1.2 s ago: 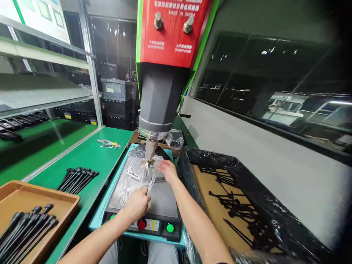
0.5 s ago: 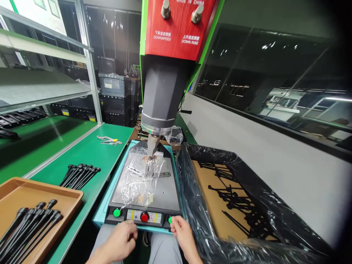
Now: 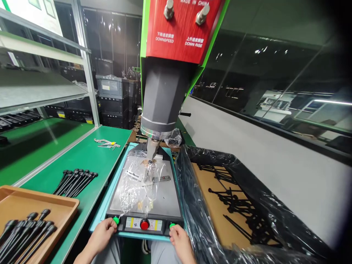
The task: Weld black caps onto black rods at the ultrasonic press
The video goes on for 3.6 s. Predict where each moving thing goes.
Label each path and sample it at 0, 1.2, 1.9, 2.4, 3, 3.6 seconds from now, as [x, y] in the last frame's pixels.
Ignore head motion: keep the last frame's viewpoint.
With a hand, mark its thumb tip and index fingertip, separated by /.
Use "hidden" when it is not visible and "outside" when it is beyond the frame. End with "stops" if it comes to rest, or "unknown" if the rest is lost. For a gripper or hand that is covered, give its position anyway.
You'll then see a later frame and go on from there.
clear plastic film: [139, 186] [139, 186] [139, 185] [137, 188] [136, 188] [133, 197]
black rod: hidden hidden hidden [147, 171] [172, 205] [145, 220]
right hand: [171, 227]/[169, 233] [164, 209]/[161, 213] [156, 174]/[156, 166] [149, 164]/[150, 161] [175, 197]/[174, 192] [145, 223]/[149, 209]

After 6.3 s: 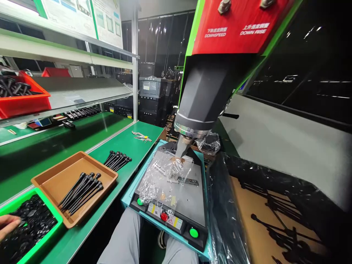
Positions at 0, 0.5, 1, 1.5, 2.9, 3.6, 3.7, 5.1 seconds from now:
clear plastic film: [159, 178] [159, 178] [159, 178] [159, 178] [159, 178] [159, 178] [160, 177] [151, 174]
black rod: hidden hidden [163, 214] [161, 213] [164, 210] [186, 183] [183, 183] hidden
small black cap: hidden [138, 193] [161, 208] [161, 210] [163, 208] hidden hidden hidden

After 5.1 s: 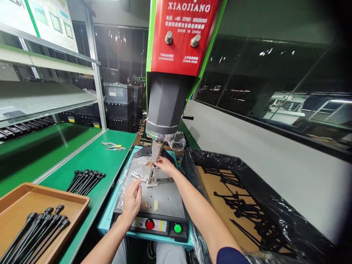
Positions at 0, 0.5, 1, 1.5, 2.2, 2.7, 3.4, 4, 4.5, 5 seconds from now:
clear plastic film: [130, 186] [136, 183] [141, 183] [137, 186] [137, 186] [137, 186] [137, 186] [137, 186] [139, 182] [137, 180]
left hand: [140, 187]/[142, 180] [146, 190]/[151, 183] [142, 204]/[149, 195] [136, 210]/[140, 202] [125, 240]/[128, 238] unknown

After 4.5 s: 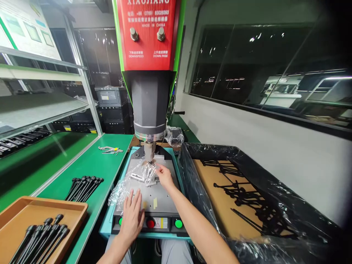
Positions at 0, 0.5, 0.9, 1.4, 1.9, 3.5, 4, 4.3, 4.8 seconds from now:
black rod: [149, 173] [149, 171] [160, 200] [141, 209] [118, 193] hidden hidden hidden hidden
small black cap: hidden hidden hidden hidden hidden hidden outside [61, 239] [133, 224]
left hand: [140, 209]/[143, 193] [138, 203]/[140, 188] [142, 209]/[146, 205] [140, 220]/[145, 216] [116, 203]/[118, 202] unknown
right hand: [155, 169]/[154, 164] [150, 165]/[150, 163] [163, 195]/[164, 190] [141, 214]/[145, 204] [136, 204]/[140, 190] unknown

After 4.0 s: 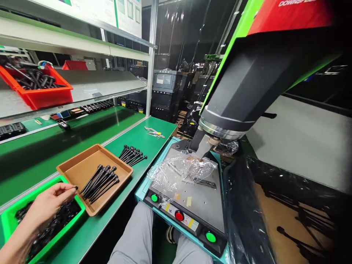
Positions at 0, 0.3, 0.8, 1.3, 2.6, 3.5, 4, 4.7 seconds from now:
black rod: hidden hidden [207, 227] [195, 226] [208, 179] [199, 169] [195, 167] [195, 169]
small black cap: [76, 188] [122, 185] [181, 212] [186, 212] hidden hidden hidden hidden
left hand: [83, 189]/[79, 186] [124, 190]/[124, 180] [180, 217]/[178, 203] [184, 216]/[182, 206] [192, 189]/[199, 176] [187, 189]/[199, 179] [186, 189]/[197, 181] [188, 191]/[200, 185]

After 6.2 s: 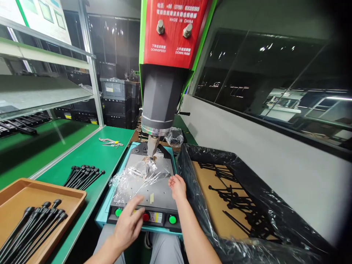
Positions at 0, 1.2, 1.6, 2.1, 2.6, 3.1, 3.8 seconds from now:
clear plastic film: [137, 179] [137, 179] [137, 179] [137, 176] [134, 172] [135, 172] [132, 180]
black rod: [148, 168] [148, 168] [148, 168] [148, 168] [149, 168] [154, 179] [133, 212]
left hand: [139, 217]/[146, 212] [116, 236]/[115, 245] [125, 234]/[128, 234] [135, 201]/[142, 189] [134, 193]/[141, 180] [135, 192]/[142, 181] [128, 221]/[136, 213]
right hand: [172, 176]/[175, 175] [169, 221]/[167, 225] [161, 196]/[159, 195] [155, 174]/[155, 167] [150, 161]/[150, 158] [156, 178]/[156, 174] [150, 209]/[154, 198]

